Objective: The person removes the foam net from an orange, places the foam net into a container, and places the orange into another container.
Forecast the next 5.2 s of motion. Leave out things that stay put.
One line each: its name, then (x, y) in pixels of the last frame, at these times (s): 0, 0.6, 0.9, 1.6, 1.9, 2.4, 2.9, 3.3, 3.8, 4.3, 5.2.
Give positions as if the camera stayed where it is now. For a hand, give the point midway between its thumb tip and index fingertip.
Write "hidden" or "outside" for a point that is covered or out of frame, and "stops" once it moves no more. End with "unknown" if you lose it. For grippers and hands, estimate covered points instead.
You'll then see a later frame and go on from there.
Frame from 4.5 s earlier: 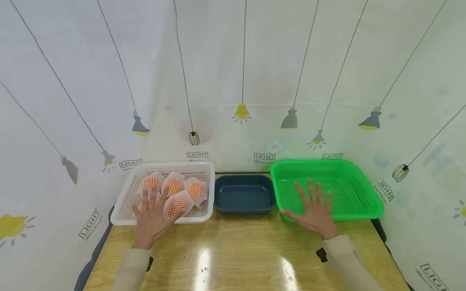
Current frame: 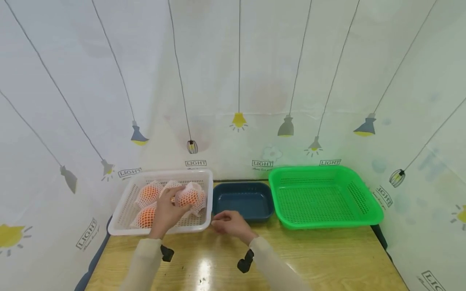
orange: (189, 199) (207, 199) (215, 203) (235, 217) (243, 226) (244, 241) (243, 244) (243, 246) (244, 250) (245, 251) (243, 246)
white foam net: (190, 199) (207, 200) (214, 205) (235, 220) (242, 229) (244, 244) stops
left hand: (191, 193) (207, 196) (214, 199) (233, 212) (239, 221) (241, 234) stops
right hand: (215, 217) (238, 211) (245, 209) (248, 209) (249, 215) (247, 231) (245, 234) (246, 234) (245, 235) (246, 232) (246, 236)

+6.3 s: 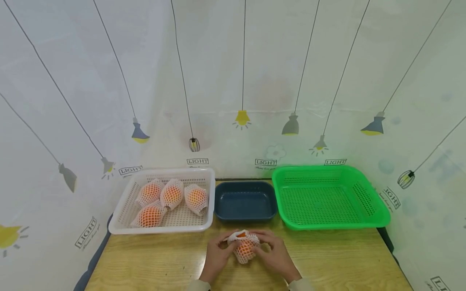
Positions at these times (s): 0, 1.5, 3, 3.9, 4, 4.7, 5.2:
white foam net: (244, 246) (246, 248) (246, 247) (244, 245) (245, 244) (241, 237) (235, 212)
left hand: (239, 231) (242, 235) (247, 237) (244, 235) (244, 236) (238, 226) (232, 207)

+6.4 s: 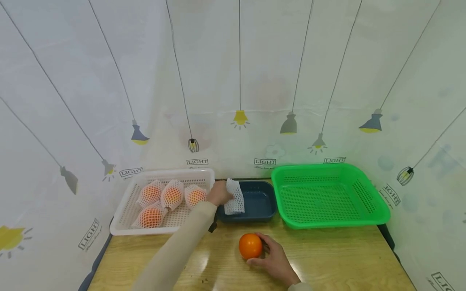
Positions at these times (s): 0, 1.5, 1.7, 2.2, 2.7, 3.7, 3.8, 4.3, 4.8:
orange: (250, 247) (251, 246) (251, 246) (259, 234) (280, 207) (295, 179) (295, 179) (292, 182) (287, 185)
left hand: (232, 190) (234, 204) (235, 204) (242, 197) (259, 200) (291, 222) stops
right hand: (251, 241) (251, 241) (251, 241) (259, 229) (278, 204) (292, 177) (292, 177) (290, 183) (285, 185)

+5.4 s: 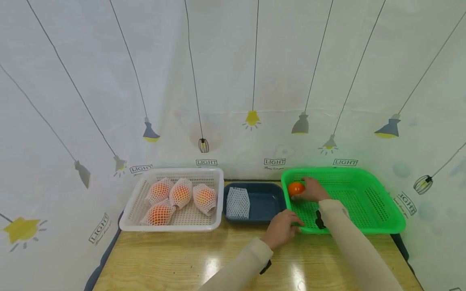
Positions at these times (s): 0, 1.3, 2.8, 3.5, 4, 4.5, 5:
left hand: (300, 223) (299, 224) (241, 185) (214, 183) (214, 196) (214, 198) (209, 190)
right hand: (295, 186) (295, 183) (288, 215) stops

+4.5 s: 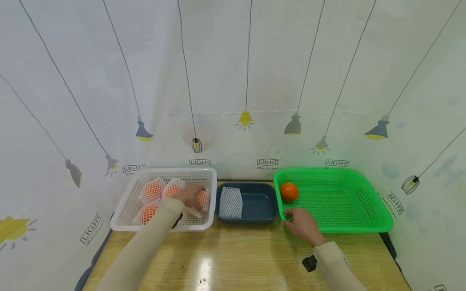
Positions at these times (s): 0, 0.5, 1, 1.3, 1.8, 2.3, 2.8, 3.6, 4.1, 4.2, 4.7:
orange in white foam net: (199, 200) (197, 194) (198, 186) (203, 184) (218, 192) (232, 209) (244, 225) (248, 235) (248, 233) (248, 234) (246, 243)
left hand: (207, 198) (202, 190) (202, 181) (209, 180) (222, 187) (236, 205) (246, 222) (249, 231) (241, 226) (241, 227) (245, 233)
right hand: (281, 214) (281, 215) (280, 214) (281, 214) (281, 214) (277, 207) (257, 212) (250, 222) (252, 226) (252, 228) (249, 235)

